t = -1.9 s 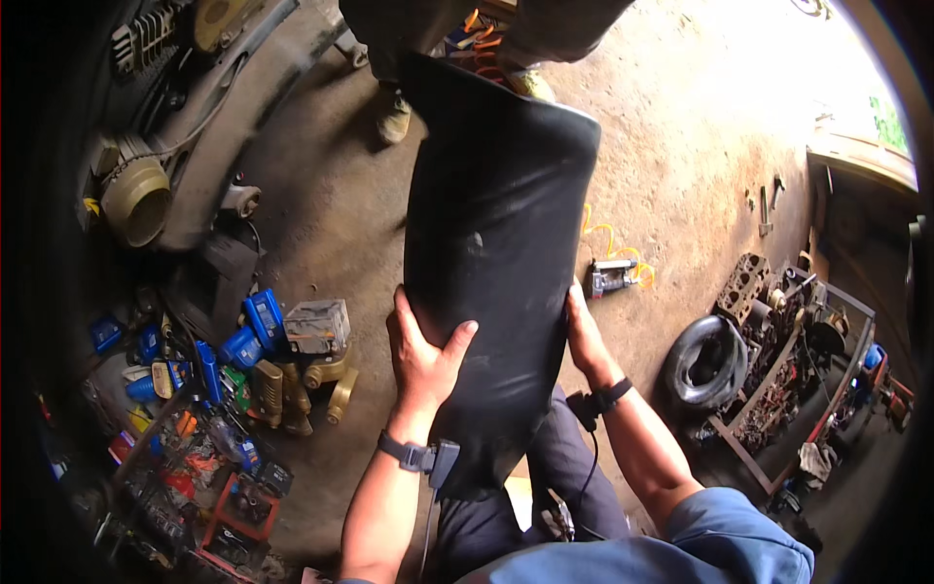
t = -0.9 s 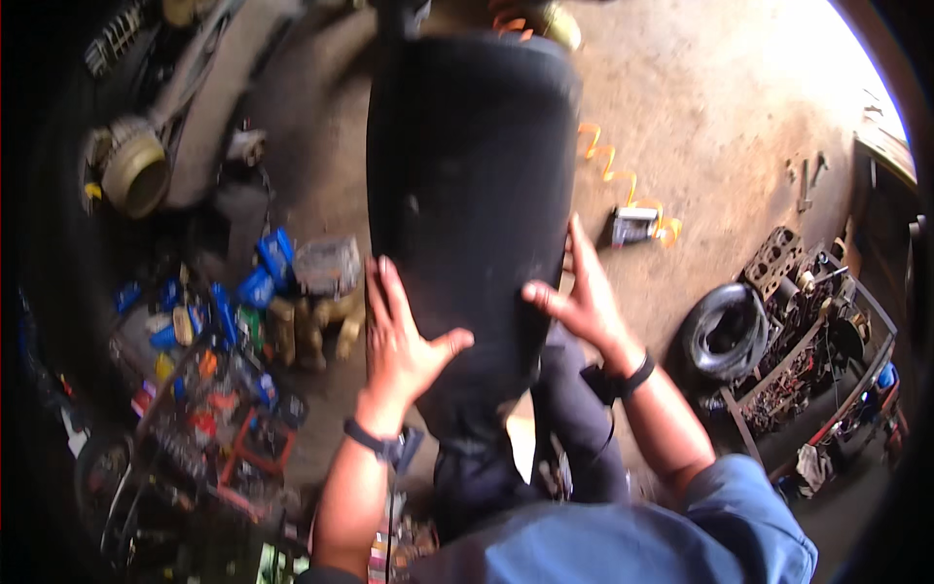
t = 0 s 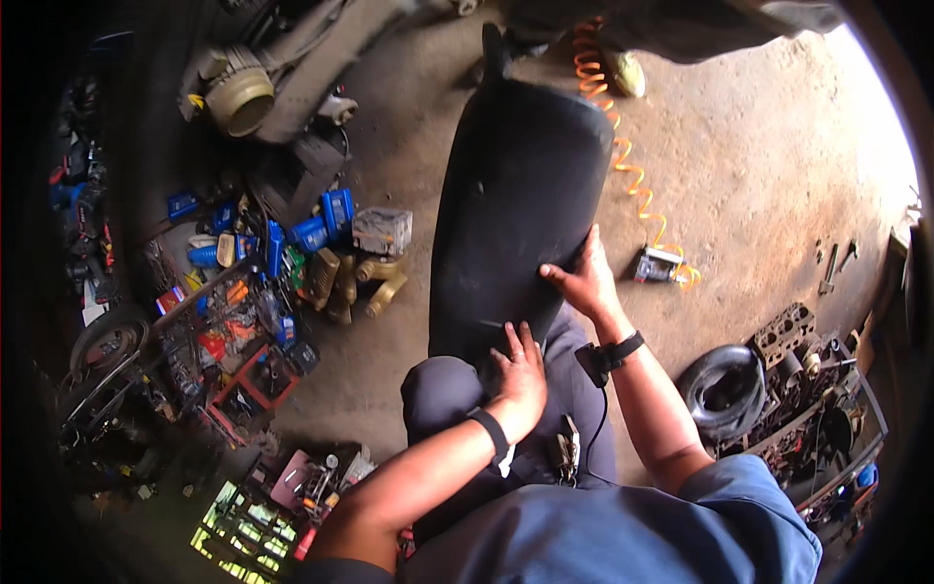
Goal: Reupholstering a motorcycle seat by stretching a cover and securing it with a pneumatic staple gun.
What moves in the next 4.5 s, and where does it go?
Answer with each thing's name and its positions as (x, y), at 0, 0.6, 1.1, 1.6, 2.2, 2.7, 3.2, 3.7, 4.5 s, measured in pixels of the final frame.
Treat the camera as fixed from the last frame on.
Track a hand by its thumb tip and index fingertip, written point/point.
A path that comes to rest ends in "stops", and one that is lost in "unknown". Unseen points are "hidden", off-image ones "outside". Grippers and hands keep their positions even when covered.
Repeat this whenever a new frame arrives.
motorcycle seat with black vinyl cover: (508, 234) (507, 211) (483, 194) (479, 174) (502, 174) (512, 179) (513, 188) (542, 169) (540, 173)
left hand: (529, 374)/(531, 340) (594, 299)/(579, 293) (460, 50)/(490, 72) (487, 37)/(504, 46) (515, 23)/(518, 35) (543, 60)/(529, 76) (536, 130)/(525, 138) (525, 143)/(529, 101) (556, 143)/(519, 105)
right hand: (541, 269)/(598, 223) (575, 235)/(592, 198) (511, 101)/(532, 94) (484, 81)/(523, 78) (499, 59)/(524, 69) (513, 81)/(530, 96) (524, 108)/(548, 127) (516, 104)/(537, 123) (597, 126)/(605, 77)

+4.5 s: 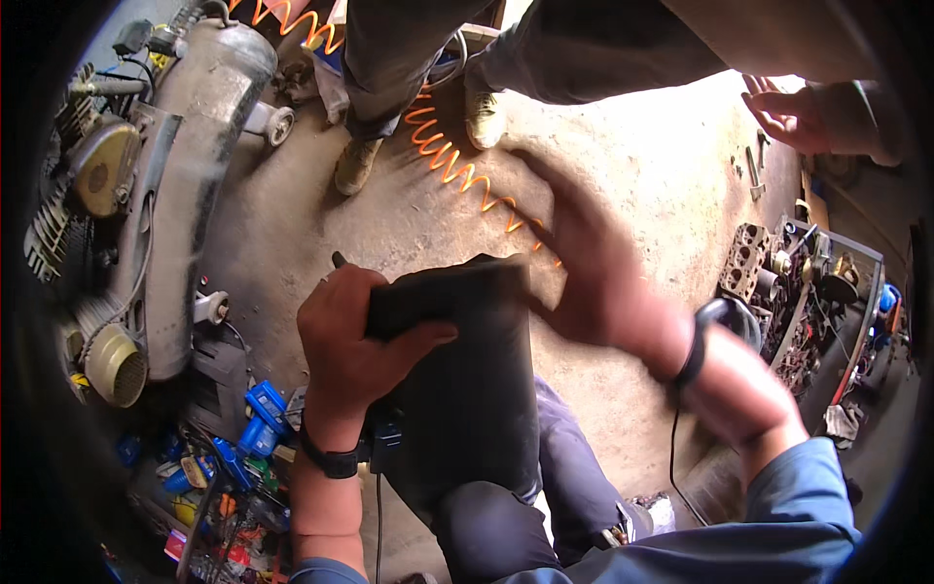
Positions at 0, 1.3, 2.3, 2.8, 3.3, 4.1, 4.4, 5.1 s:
motorcycle seat with black vinyl cover: (460, 387) (463, 409) (410, 427) (389, 424) (383, 400) (400, 430) (406, 418) (433, 370)
left hand: (459, 327)/(384, 295) (419, 283)/(388, 292) (316, 253)/(390, 267) (267, 246)/(326, 178) (481, 469)/(425, 415) (409, 324)/(359, 278) (374, 283)/(380, 272) (349, 272)/(357, 281)
right hand: (502, 268)/(483, 192) (426, 332)/(434, 257) (389, 311)/(405, 280) (366, 324)/(357, 287) (359, 317)/(369, 298) (360, 303)/(340, 280) (332, 293)/(304, 243) (457, 429)/(453, 370)

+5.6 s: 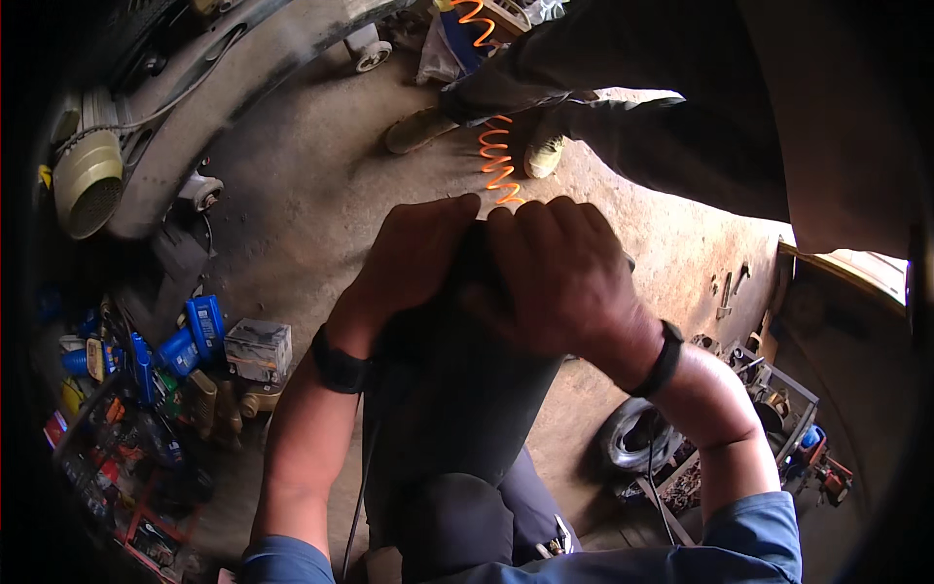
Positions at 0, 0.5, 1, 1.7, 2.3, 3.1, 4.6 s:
motorcycle seat with black vinyl cover: (460, 380) (456, 383) (464, 390) (447, 412) (489, 473) (454, 387) (557, 424)
left hand: (468, 204)/(467, 220) (447, 158)/(447, 232) (426, 153)/(463, 217) (376, 531)/(401, 510) (321, 572)/(328, 546) (245, 497)/(224, 484) (551, 436)/(588, 438)
right hand: (482, 284)/(505, 230) (473, 232)/(497, 223) (449, 232)/(458, 212) (463, 196)/(468, 193) (648, 124)/(628, 111) (659, 401)/(635, 358) (566, 425)/(576, 390)

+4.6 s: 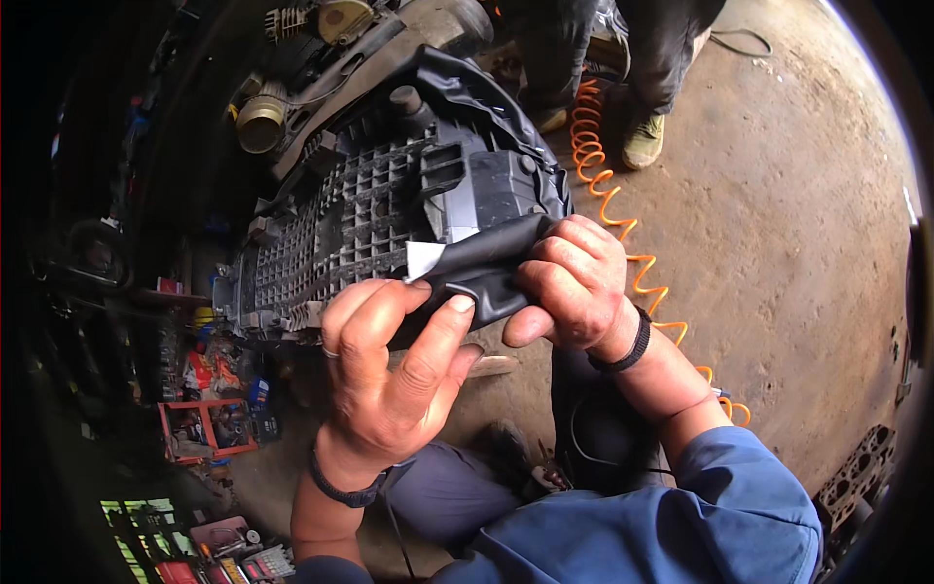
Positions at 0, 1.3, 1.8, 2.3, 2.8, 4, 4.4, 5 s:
motorcycle seat with black vinyl cover: (387, 219) (444, 208) (448, 210) (466, 207) (441, 198) (436, 215) (441, 214) (433, 218)
pneumatic staple gun: (685, 403) (685, 403) (685, 403) (685, 403) (684, 405) (658, 257) (695, 254) (649, 260)
left hand: (462, 357)/(455, 305) (487, 346)/(501, 321) (488, 347)/(499, 321) (479, 356)/(494, 317) (494, 351)/(502, 324) (500, 343)/(506, 323) (500, 337)/(504, 319) (500, 335)/(503, 321)
right hand: (486, 337)/(528, 277) (631, 283)/(632, 254) (553, 324)/(534, 277) (660, 433)/(666, 393) (677, 424)/(681, 393) (639, 288)/(643, 299) (670, 279)/(667, 295) (621, 285)/(638, 304)

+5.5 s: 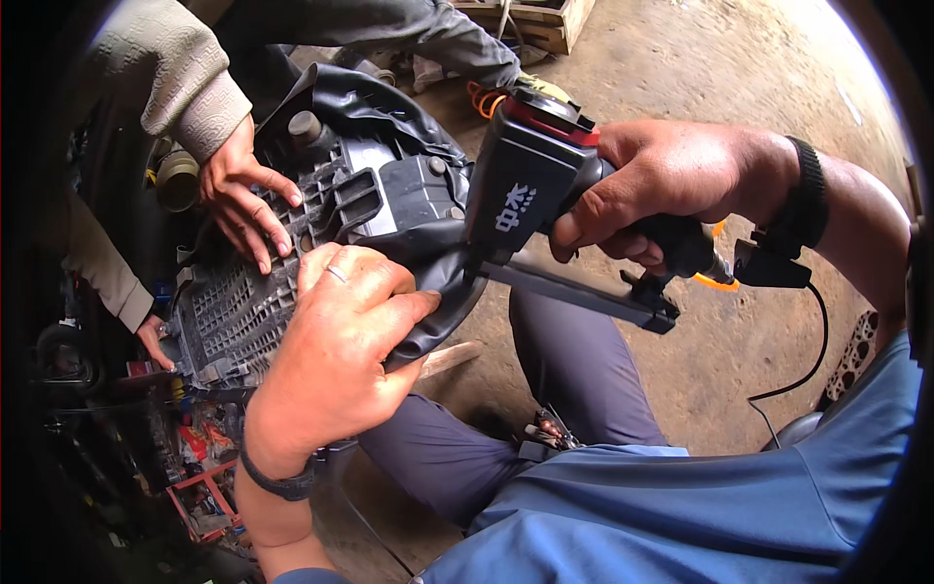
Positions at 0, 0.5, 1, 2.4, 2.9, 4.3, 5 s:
motorcycle seat with black vinyl cover: (328, 226) (325, 227) (310, 244) (395, 196) (385, 197) (378, 201) (332, 242)
pneumatic staple gun: (547, 197) (458, 223) (365, 267) (644, 179) (598, 190) (612, 183) (669, 303)
left hand: (409, 356)/(428, 305) (407, 347)/(420, 311) (392, 353)/(413, 306) (407, 266)/(427, 250) (415, 270)/(429, 257) (418, 276)/(435, 256) (350, 352)/(351, 294)
right hand: (560, 235)/(580, 257) (515, 238)/(548, 257) (514, 233)/(539, 256) (589, 273)/(582, 258) (573, 272)/(584, 259) (596, 242)/(600, 229) (669, 322)/(663, 297)

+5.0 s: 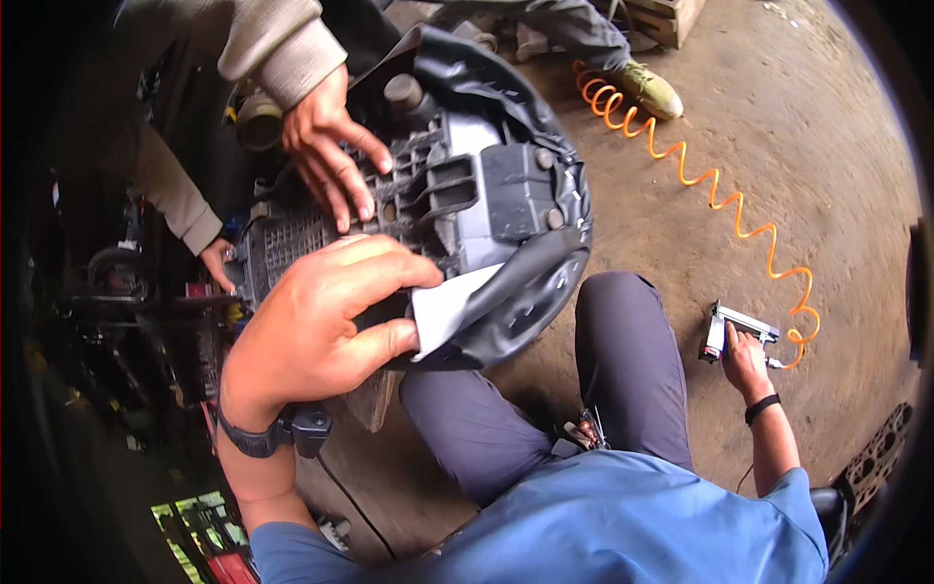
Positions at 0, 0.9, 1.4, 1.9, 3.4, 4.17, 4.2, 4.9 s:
motorcycle seat with black vinyl cover: (416, 212) (380, 244) (396, 214) (416, 208) (426, 208) (421, 195) stops
pneumatic staple gun: (734, 333) (720, 353) stops
left hand: (415, 324)/(427, 267) (464, 206)/(501, 162) (439, 347)/(418, 330) (459, 358)/(452, 331) (468, 343)/(482, 312) (479, 350)/(497, 308) (478, 349)/(496, 308) (484, 358)/(502, 315)
right hand: (730, 351)/(730, 324) (537, 315)/(465, 306) (496, 337)/(454, 294) (494, 301)/(503, 277) (576, 291)/(527, 265) (515, 300)/(516, 272) (515, 296)/(518, 268) (488, 294)/(486, 277)

